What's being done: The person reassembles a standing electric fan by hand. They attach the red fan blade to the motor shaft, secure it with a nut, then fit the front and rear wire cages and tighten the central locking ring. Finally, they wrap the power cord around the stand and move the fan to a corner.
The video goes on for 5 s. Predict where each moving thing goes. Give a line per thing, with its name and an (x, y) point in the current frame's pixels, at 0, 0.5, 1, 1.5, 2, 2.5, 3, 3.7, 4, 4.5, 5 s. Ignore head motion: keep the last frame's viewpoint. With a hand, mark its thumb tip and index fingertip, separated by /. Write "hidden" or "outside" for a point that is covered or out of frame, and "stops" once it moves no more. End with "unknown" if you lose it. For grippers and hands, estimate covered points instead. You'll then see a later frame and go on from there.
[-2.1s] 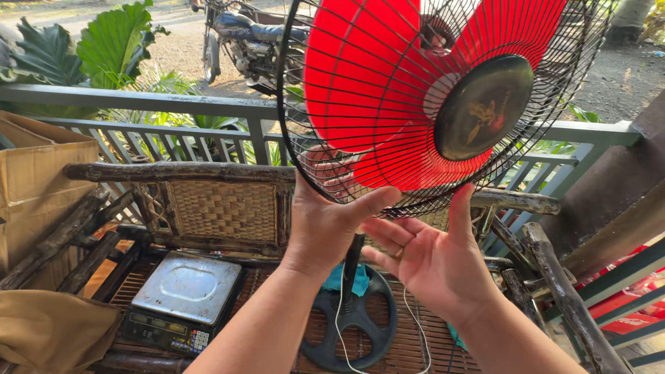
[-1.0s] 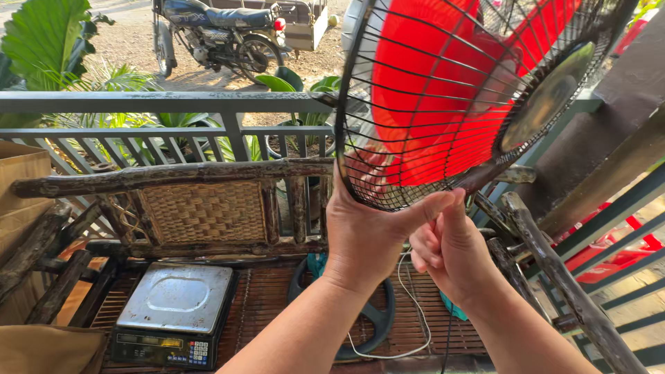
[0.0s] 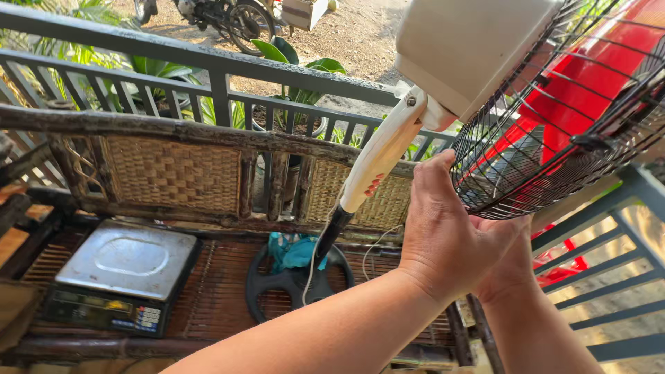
standing fan with red blades: (488, 109) (509, 111) (501, 115) (511, 116) (511, 119) (516, 117) (515, 125) (503, 119) (497, 119) (502, 114) (522, 100)
left hand: (522, 220)/(451, 154) (533, 229)/(461, 140) (508, 234)/(450, 127) (502, 229)/(454, 135) (502, 227)/(452, 134) (497, 233)/(450, 136) (495, 238)/(451, 151) (500, 228)/(460, 149) (496, 225)/(455, 146) (484, 215)/(442, 137) (501, 217)/(430, 130)
right hand: (514, 180)/(462, 171) (504, 203)/(460, 187) (450, 209)/(445, 187) (434, 216)/(458, 192) (460, 208)/(458, 185) (495, 201)/(457, 181) (500, 205)/(466, 181) (511, 200)/(477, 169) (506, 200)/(473, 170) (496, 203)/(454, 183) (501, 230)/(501, 260)

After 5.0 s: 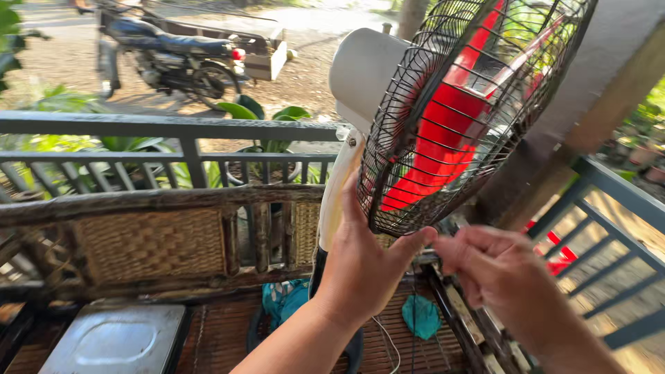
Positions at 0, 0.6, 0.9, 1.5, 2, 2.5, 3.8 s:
standing fan with red blades: (426, 130) (460, 127) (468, 110) (413, 107) (400, 108) (404, 109) (395, 98)
left hand: (432, 231)/(362, 164) (447, 218)/(344, 119) (449, 221)/(383, 137) (453, 212)/(390, 121) (438, 221)/(380, 121) (434, 223)/(380, 115) (435, 212)/(379, 98)
right hand: (447, 242)/(454, 270) (458, 191)/(454, 189) (411, 184)/(563, 49) (390, 154)/(554, 46) (367, 149)/(490, 53) (372, 144)/(491, 64) (381, 144)/(491, 53)

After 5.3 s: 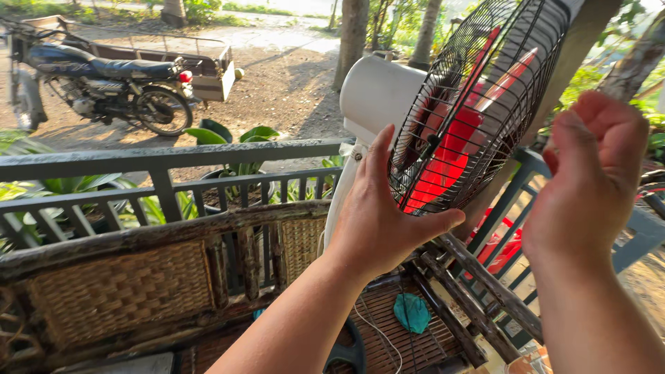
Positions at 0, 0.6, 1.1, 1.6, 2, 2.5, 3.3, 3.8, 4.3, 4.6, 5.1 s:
standing fan with red blades: (431, 125) (492, 137) (461, 127) (458, 133) (472, 137) (395, 155) (515, 159) (529, 156) (519, 146) (512, 138) (493, 137)
left hand: (459, 221)/(382, 127) (427, 243)/(324, 217) (454, 229)/(370, 215) (365, 225)/(315, 216) (331, 182)/(307, 176) (299, 227)/(300, 219) (458, 36)/outside (519, 41)/outside (527, 21)/outside outside outside
right hand: (565, 123)/(583, 108) (511, 140)/(490, 144) (495, 90)/(453, 92) (497, 104)/(459, 115) (540, 129)/(502, 134) (454, 196)/(436, 207) (582, 13)/outside outside outside outside outside/(440, 30)

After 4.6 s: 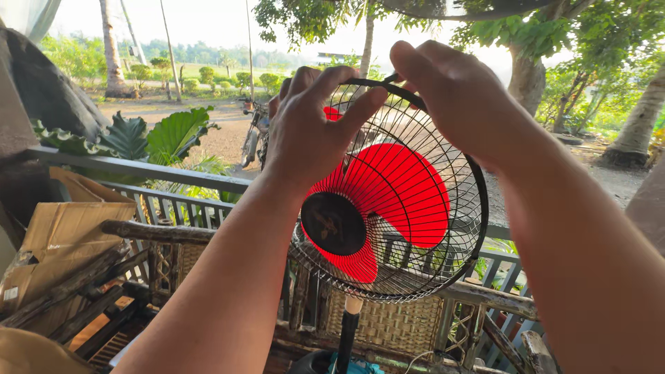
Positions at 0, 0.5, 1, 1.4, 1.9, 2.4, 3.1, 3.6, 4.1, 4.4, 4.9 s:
standing fan with red blades: (359, 208) (352, 205) (358, 211) (357, 210) (343, 216) (339, 216) (338, 211) (337, 220) stops
left hand: (383, 101)/(352, 72) (379, 99)/(343, 81) (387, 102)/(347, 87) (381, 101)/(340, 80) (260, 225)/(263, 231) (264, 239)/(308, 260) (264, 239)/(306, 265) (258, 261)/(289, 274) (281, 285)/(289, 296) (318, 316)/(319, 297) (357, 310)/(347, 297)
right hand: (396, 68)/(400, 81) (379, 71)/(381, 123) (396, 82)/(379, 129) (437, 71)/(397, 115) (448, 258)/(420, 266) (433, 249)/(408, 242) (433, 245)/(401, 254) (424, 301)/(399, 307) (398, 320)/(385, 313) (392, 307)/(381, 308) (414, 272)/(406, 275)

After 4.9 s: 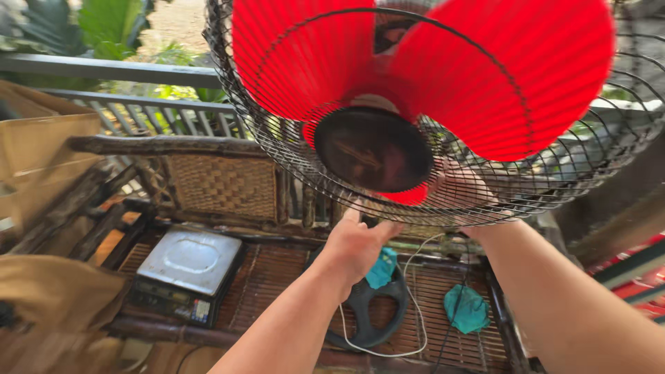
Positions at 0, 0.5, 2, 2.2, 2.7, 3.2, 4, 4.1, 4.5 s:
standing fan with red blades: (384, 119) (386, 128) (469, 104) stops
white power cord: (422, 327) (422, 327) (435, 185) (483, 192) (457, 210) (574, 172) (457, 257) (439, 248) (411, 264)
left hand: (403, 224)/(381, 206) (398, 221)/(376, 205) (488, 198)/(489, 194) (504, 155)/(529, 166) (481, 116)/(500, 114) (474, 155)/(502, 173) (496, 207)/(500, 224) (494, 212)/(488, 230) (508, 225)/(487, 252)
right hand: (451, 168)/(441, 173) (392, 143)/(369, 148) (457, 143)/(443, 137) (613, 142)/(555, 92) (444, 284)/(447, 287) outside (447, 222)/(431, 213) (452, 212)/(443, 214) (444, 209)/(440, 210)

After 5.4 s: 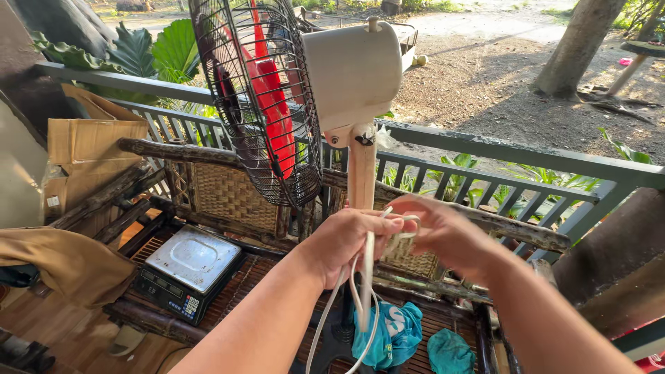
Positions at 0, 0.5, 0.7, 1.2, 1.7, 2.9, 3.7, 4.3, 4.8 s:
white power cord: (364, 275) (338, 279) (346, 278) (391, 265) (374, 293) (395, 264) (421, 204) (487, 149) (399, 150)
left hand: (396, 224)/(412, 231) (388, 232)/(407, 243) (385, 225)/(403, 240) (370, 169)/(411, 213) (421, 241)/(391, 259) (397, 262)/(387, 269) (376, 198)/(394, 159) (395, 115)/(396, 120) (386, 49)/(378, 13)
right hand: (406, 243)/(392, 214) (415, 266)/(398, 237) (398, 297)/(397, 296) (440, 189)/(438, 202) (431, 203)/(417, 200) outside (395, 207)/(393, 221) (460, 89)/(457, 99) outside

